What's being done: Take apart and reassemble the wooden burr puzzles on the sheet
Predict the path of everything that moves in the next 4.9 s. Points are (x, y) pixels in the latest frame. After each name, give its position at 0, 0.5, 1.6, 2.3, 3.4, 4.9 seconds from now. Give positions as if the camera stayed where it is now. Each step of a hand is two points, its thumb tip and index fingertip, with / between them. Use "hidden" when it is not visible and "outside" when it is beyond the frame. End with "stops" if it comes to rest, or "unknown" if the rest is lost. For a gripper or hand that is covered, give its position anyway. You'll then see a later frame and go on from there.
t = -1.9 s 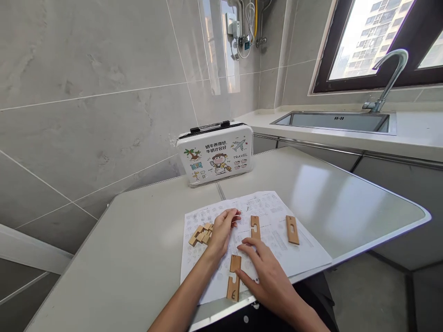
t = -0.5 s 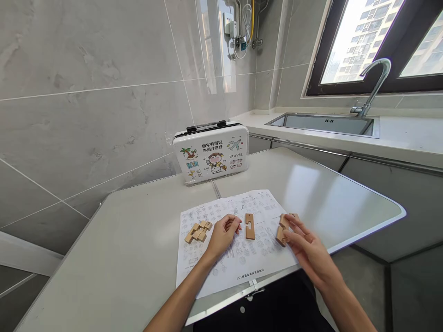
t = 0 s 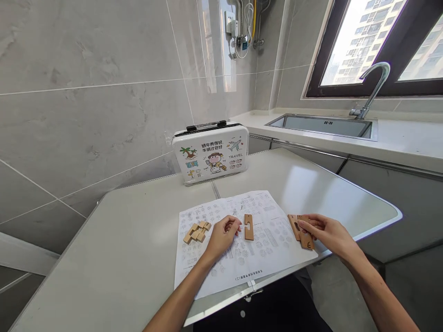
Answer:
dark notched wooden slat marked 3: (305, 235) (297, 237) (294, 225) (249, 217) stops
dark wooden slat with closed slot: (295, 226) (285, 227) (298, 219) (241, 205) (243, 207) (252, 213)
left hand: (241, 221)/(242, 227) (241, 221)/(242, 228) (287, 226)/(283, 227) (235, 213)/(238, 207) (235, 218)/(240, 205) (243, 227)/(249, 210)
right hand: (298, 221)/(299, 218) (289, 223)/(290, 223) (300, 215)/(296, 217) (260, 220)/(264, 229) (249, 229)/(254, 238) (252, 227)/(254, 241)

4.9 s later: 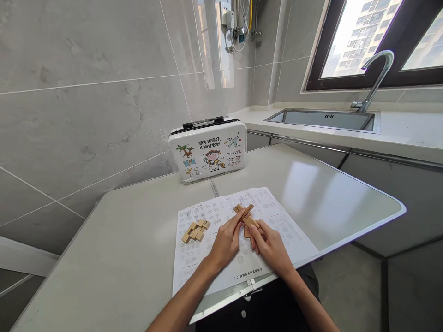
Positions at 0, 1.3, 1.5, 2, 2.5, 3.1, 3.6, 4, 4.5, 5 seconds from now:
dark notched wooden slat marked 3: (246, 218) (246, 216) (236, 209) (229, 210) (240, 212) (245, 215) (252, 223) (249, 220) (248, 218) (251, 221)
dark wooden slat with closed slot: (244, 214) (248, 216) (237, 210) (232, 207) (241, 213) (246, 217) (246, 224) (243, 222) (243, 224) (246, 226)
dark wooden slat with side notch: (247, 230) (247, 230) (247, 230) (248, 224) (253, 224) (266, 206) (259, 215) (259, 215) (255, 221) (255, 226)
left hand: (241, 225)/(247, 208) (243, 225)/(250, 215) (236, 218)/(238, 209) (239, 217)/(233, 206) (249, 228)/(242, 211) (253, 233)/(247, 214) (259, 242)/(256, 221) (254, 236)/(251, 219) (250, 230)/(254, 220) (249, 226)/(254, 222)
right hand: (250, 226)/(253, 239) (250, 225)/(251, 237) (257, 219)/(255, 226) (243, 231)/(248, 218) (253, 225)/(252, 221) (277, 211)/(269, 214) (271, 213)/(262, 213) (270, 217)/(262, 216) (261, 223)/(253, 223) (262, 224)/(257, 224)

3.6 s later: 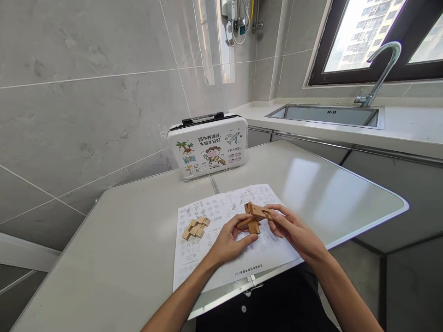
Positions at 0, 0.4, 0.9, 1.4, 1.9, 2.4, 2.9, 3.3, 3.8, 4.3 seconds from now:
dark notched wooden slat marked 3: (252, 220) (249, 217) (249, 215) (251, 218) (253, 220) (256, 224) (251, 220) (254, 225) (256, 225) (258, 230)
dark wooden slat with closed slot: (246, 221) (243, 219) (243, 221) (245, 223) (246, 223) (247, 225) (249, 229) stops
dark wooden slat with side notch: (260, 212) (260, 213) (257, 219) (258, 224) (260, 224) (263, 228) stops
left hand: (259, 239)/(256, 218) (254, 233)/(251, 216) (250, 227)/(254, 217) (249, 223)/(254, 219) (250, 227)/(252, 216) (252, 230)/(250, 205) (256, 239)/(249, 204) (253, 235)/(251, 205) (263, 243)/(251, 207) (261, 239)/(252, 210)
right hand: (271, 211)/(262, 210) (270, 214)/(262, 213) (262, 220)/(253, 220) (263, 221)/(257, 221) (265, 222)/(258, 220) (267, 223)/(262, 223) (264, 223)/(261, 224) stops

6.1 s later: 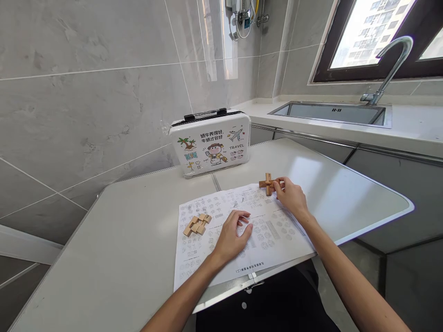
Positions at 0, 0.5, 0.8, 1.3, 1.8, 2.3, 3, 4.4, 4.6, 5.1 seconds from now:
pale notched wooden block: (190, 226) (190, 226) (190, 226) (190, 226) (190, 226) (203, 225) (210, 228) (204, 224) (204, 223) (200, 218)
pale notched wooden block: (198, 223) (198, 223) (198, 223) (198, 223) (198, 224) (209, 225) (220, 230) (202, 218) (202, 217) (200, 214)
pale notched wooden block: (204, 225) (204, 225) (204, 225) (204, 225) (204, 225) (214, 225) (226, 230) (218, 233) stops
left hand: (251, 225)/(252, 217) (252, 226)/(253, 218) (253, 226)/(254, 219) (241, 224)/(243, 216) (198, 241)/(197, 215) (212, 243)/(212, 214) (215, 243)/(213, 215) (212, 233)/(200, 208) (212, 232)/(201, 209) (208, 223)/(196, 207)
right hand: (275, 183)/(275, 184) (273, 210)/(272, 208) (268, 220)/(267, 221) (268, 221)/(266, 223) (268, 222)/(267, 223) (269, 222)/(267, 224) (230, 241)/(231, 234) (211, 215)/(210, 215) (211, 215)/(211, 215) (216, 217)/(220, 216)

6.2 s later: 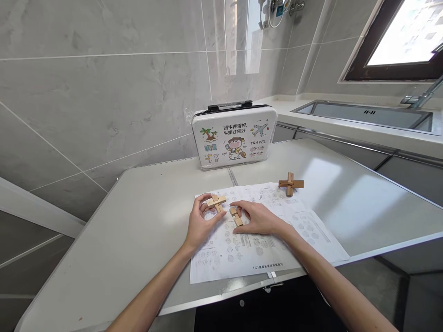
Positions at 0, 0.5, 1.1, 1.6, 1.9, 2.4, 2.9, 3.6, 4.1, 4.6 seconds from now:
pale notched wooden block: (217, 205) (225, 210) (230, 216) (236, 222) (233, 217) (229, 212) (231, 212) (260, 180) (272, 180) (272, 179)
pale notched wooden block: (217, 201) (223, 204) (228, 211) (231, 215) (228, 213) (225, 211) (226, 211) (258, 181) (270, 180) (270, 179)
pale notched wooden block: (237, 217) (236, 211) (237, 213) (238, 217) (235, 214) (229, 209) (232, 210) (261, 179) (273, 178) (273, 178)
left hand: (224, 212)/(212, 196) (231, 219)/(220, 199) (235, 228)/(225, 202) (239, 236)/(232, 206) (237, 230)/(227, 202) (235, 224)/(222, 199) (236, 226)/(224, 199) (229, 216)/(222, 199) stops
right hand: (234, 233)/(231, 208) (235, 216)/(231, 211) (234, 212)/(234, 211) (232, 220)/(233, 214) (236, 207)/(232, 212) (233, 209)/(241, 225) (234, 206)/(241, 221) (260, 178)/(260, 189) (270, 178)/(270, 186) unknown

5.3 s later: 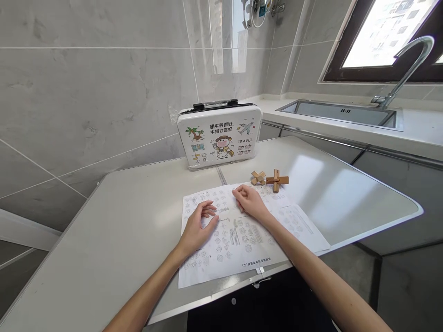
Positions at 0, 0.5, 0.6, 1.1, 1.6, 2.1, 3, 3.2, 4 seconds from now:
right hand: (232, 190)/(238, 197) (228, 198)/(233, 204) (228, 198)/(233, 205) (227, 198)/(232, 205) (228, 199)/(232, 205) (229, 196)/(233, 202) (269, 171)/(262, 179) (271, 172)/(264, 177) (275, 169)/(268, 178)

